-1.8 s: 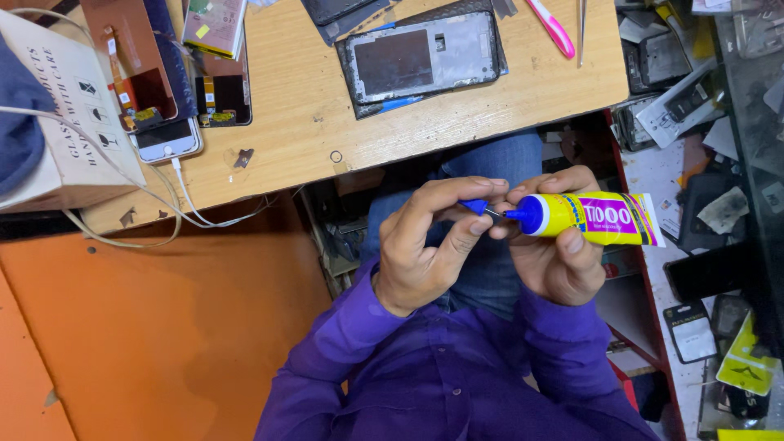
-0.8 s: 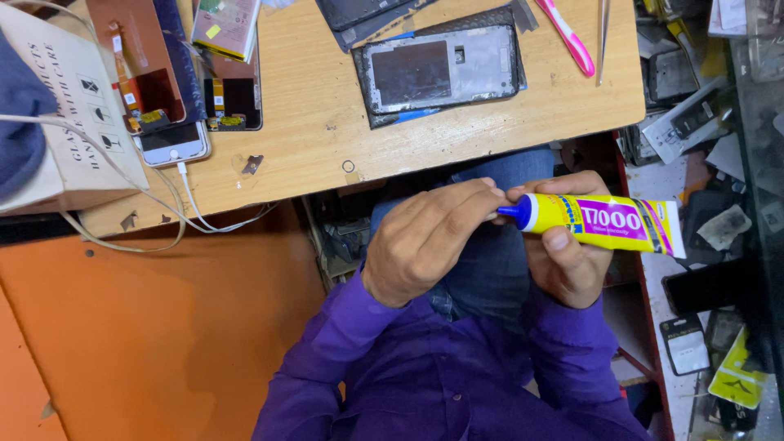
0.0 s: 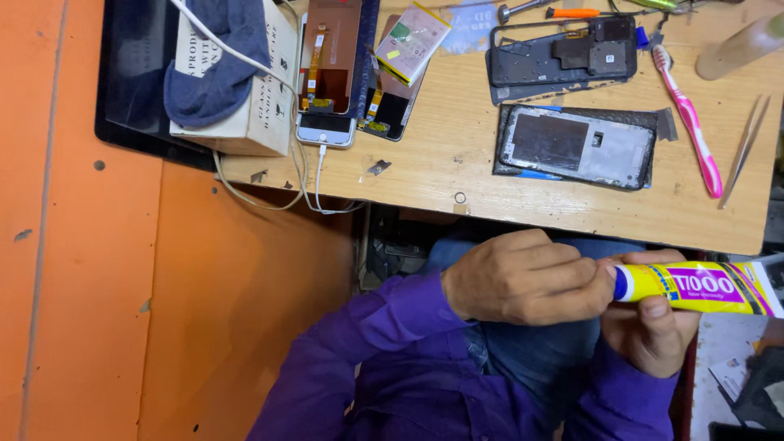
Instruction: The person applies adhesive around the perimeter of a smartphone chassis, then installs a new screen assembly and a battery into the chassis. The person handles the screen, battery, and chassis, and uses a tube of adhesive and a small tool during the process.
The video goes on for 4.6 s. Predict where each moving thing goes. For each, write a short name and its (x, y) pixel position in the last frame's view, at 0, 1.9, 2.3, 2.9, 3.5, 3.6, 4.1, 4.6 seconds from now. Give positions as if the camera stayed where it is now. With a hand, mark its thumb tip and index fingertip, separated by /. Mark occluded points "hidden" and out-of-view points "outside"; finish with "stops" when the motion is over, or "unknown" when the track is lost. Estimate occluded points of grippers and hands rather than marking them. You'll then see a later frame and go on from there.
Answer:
yellow T7000 adhesive tube: (696, 285) hidden (697, 136) stops
copper-backed phone screen with long flex cable: (331, 51) hidden hidden (330, 19) (328, 21) (320, 19) (650, 249) outside
red protective film: (333, 86) hidden hidden hidden hidden hidden (543, 272) (649, 214)
left hand: (594, 288)/(603, 278) outside (360, 59)/(316, 38) (347, 72)/outside (348, 75)/outside (344, 77)/outside (560, 304)/(593, 164) outside
right hand: (651, 301)/(636, 268) (701, 162)/(690, 165) (763, 206)/(745, 209) (692, 315)/(694, 311) (675, 328)/(678, 328) (675, 329)/(678, 331) (650, 324)/(609, 195) (720, 261)/(728, 128)

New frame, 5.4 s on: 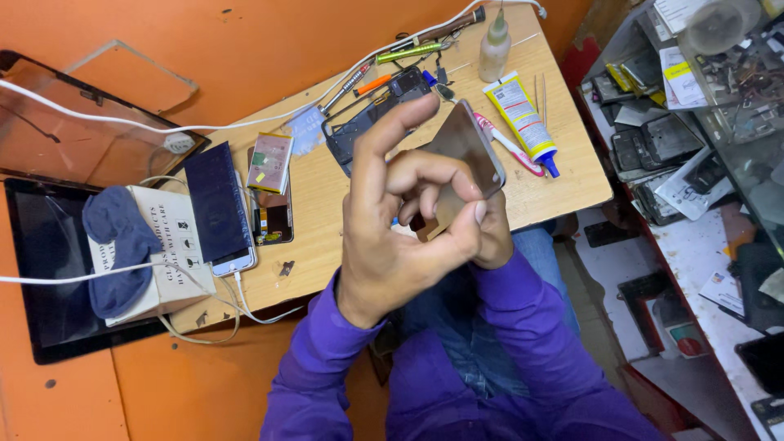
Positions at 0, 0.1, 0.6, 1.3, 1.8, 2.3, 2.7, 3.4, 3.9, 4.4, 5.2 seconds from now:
copper-backed phone screen with long flex cable: (463, 153) (484, 140) (504, 155) (466, 165) (458, 176) (461, 162) (463, 153) (492, 139) (493, 140) (508, 149) (502, 146)
red protective film: (442, 222) (446, 222) (469, 220) (458, 227) (451, 219) (444, 211) (442, 239) hidden hidden hidden hidden
left hand: (475, 210)/(419, 117) (467, 230)/(422, 159) (345, 336)/(345, 315) (365, 259)/(360, 243) (406, 203)/(391, 187) (421, 215)/(412, 211) (450, 266)/(442, 261) (356, 327)/(354, 317) (359, 278)/(351, 278) (396, 233)/(390, 214) (395, 230)/(423, 187)
right hand: (459, 220)/(427, 166) (489, 213)/(456, 141) (524, 204)/(456, 125) (505, 193)/(427, 157) (460, 209)/(415, 172) (503, 187)/(425, 154) (503, 180)/(430, 149) (457, 189)/(451, 130) (429, 186)/(445, 149) (433, 197)/(446, 174) (430, 196)/(446, 166)

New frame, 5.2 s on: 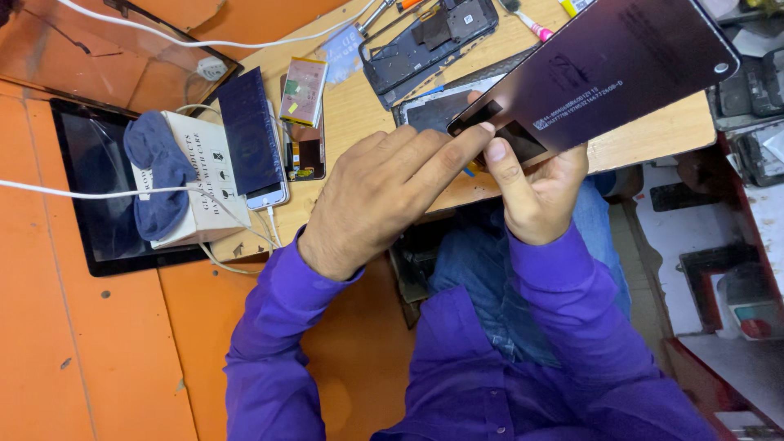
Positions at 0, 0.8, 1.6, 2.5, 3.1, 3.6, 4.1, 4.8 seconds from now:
copper-backed phone screen with long flex cable: (597, 71) (599, 78) (592, 83) (572, 86) (571, 90) (621, 72) (614, 102) (545, 212)
left hand: (445, 174)/(484, 121) (442, 171)/(480, 116) (442, 171)/(477, 111) (443, 178)/(450, 104) (438, 184)/(462, 113) (427, 305)/(450, 272) (458, 257)/(452, 233) (492, 193)/(487, 176)
right hand: (491, 136)/(515, 99) (492, 141)/(515, 98) (489, 145)/(510, 103) (483, 150)/(502, 111) (483, 148)/(507, 105) (520, 123)/(557, 78) (524, 151)/(555, 117) (599, 244)/(638, 209)

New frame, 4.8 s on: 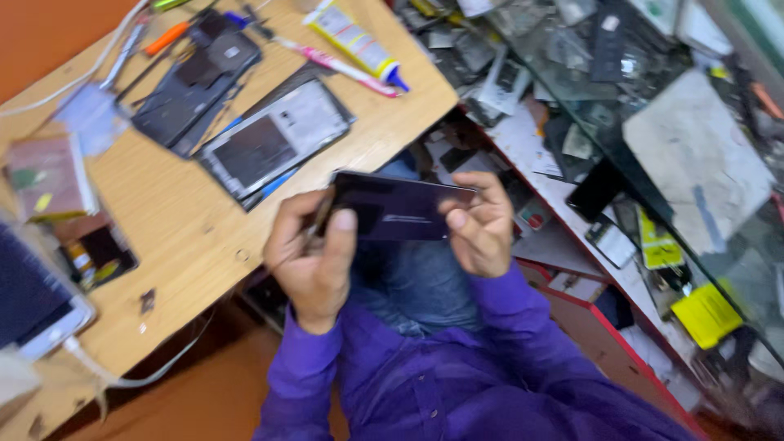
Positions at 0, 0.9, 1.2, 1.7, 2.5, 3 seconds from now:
copper-backed phone screen with long flex cable: (398, 208) (396, 208) (396, 209) (392, 213) (376, 238) (360, 233)
left hand: (349, 214)/(336, 202) (393, 220)/(387, 198) (396, 221)/(388, 199) (402, 228)/(392, 199) (366, 203)/(362, 194) (347, 192)/(342, 177)
right hand: (448, 213)/(456, 174) (419, 191)/(418, 177) (414, 195)/(416, 182) (405, 201)/(415, 187) (388, 207)/(399, 137) (356, 211)/(355, 100)

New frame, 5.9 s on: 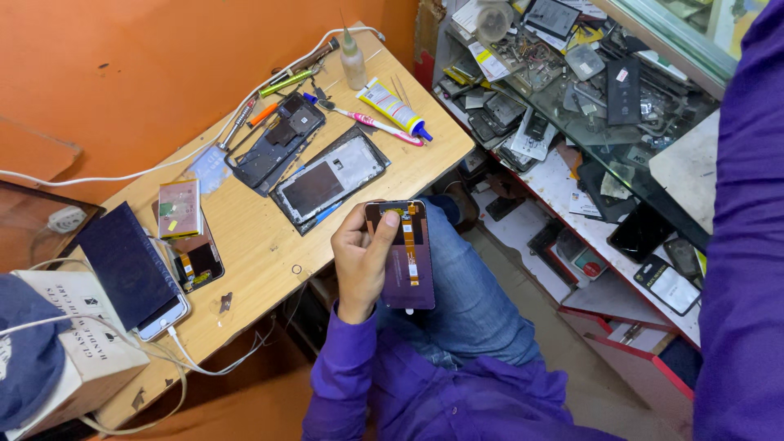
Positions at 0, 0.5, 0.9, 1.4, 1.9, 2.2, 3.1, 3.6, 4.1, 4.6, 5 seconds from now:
copper-backed phone screen with long flex cable: (404, 255) (411, 246) (384, 272) (328, 298) (329, 297) (344, 289) (399, 261) (400, 266) (407, 268) (411, 264) (415, 264)
small piece of clear tape: hidden hidden (417, 220) (402, 297) (393, 293) (408, 264) (397, 237) (390, 250) (401, 237) (413, 231) (421, 230)
left hand: (391, 216)/(395, 208) (402, 210)/(406, 201) (392, 238)/(379, 205) (368, 284)/(380, 234) (365, 283)/(376, 235) (371, 259)/(374, 234) (391, 247)/(358, 231) (381, 257)/(378, 257) (398, 249)/(394, 247) stops

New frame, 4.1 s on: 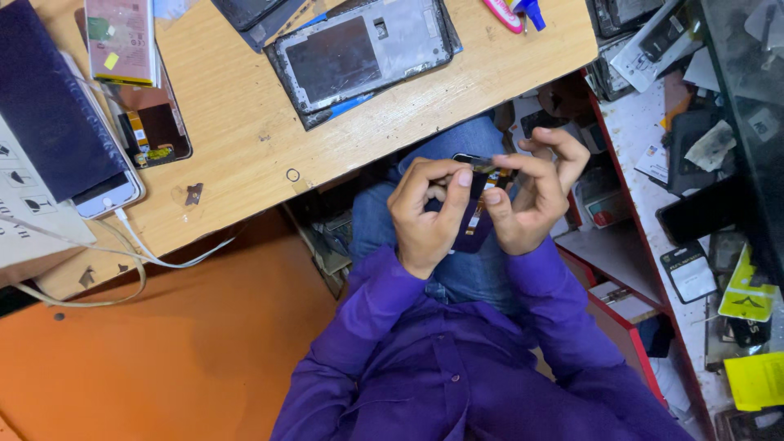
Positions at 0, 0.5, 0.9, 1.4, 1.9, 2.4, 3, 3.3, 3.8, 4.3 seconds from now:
small piece of clear tape: (483, 163) (506, 164) (521, 169) (542, 176) (565, 183) (541, 163) (534, 161) stops
left hand: (467, 172)/(462, 167) (468, 170)/(466, 164) (468, 174)/(466, 166) (480, 186)/(461, 159) (476, 188)/(469, 163) (487, 187)/(482, 153) stops
right hand: (478, 173)/(494, 146) (509, 154)/(509, 136) (520, 138)/(520, 133) (542, 138)/(545, 135) (581, 192)/(588, 180) (556, 178)/(561, 161) (558, 167)/(561, 157) stops

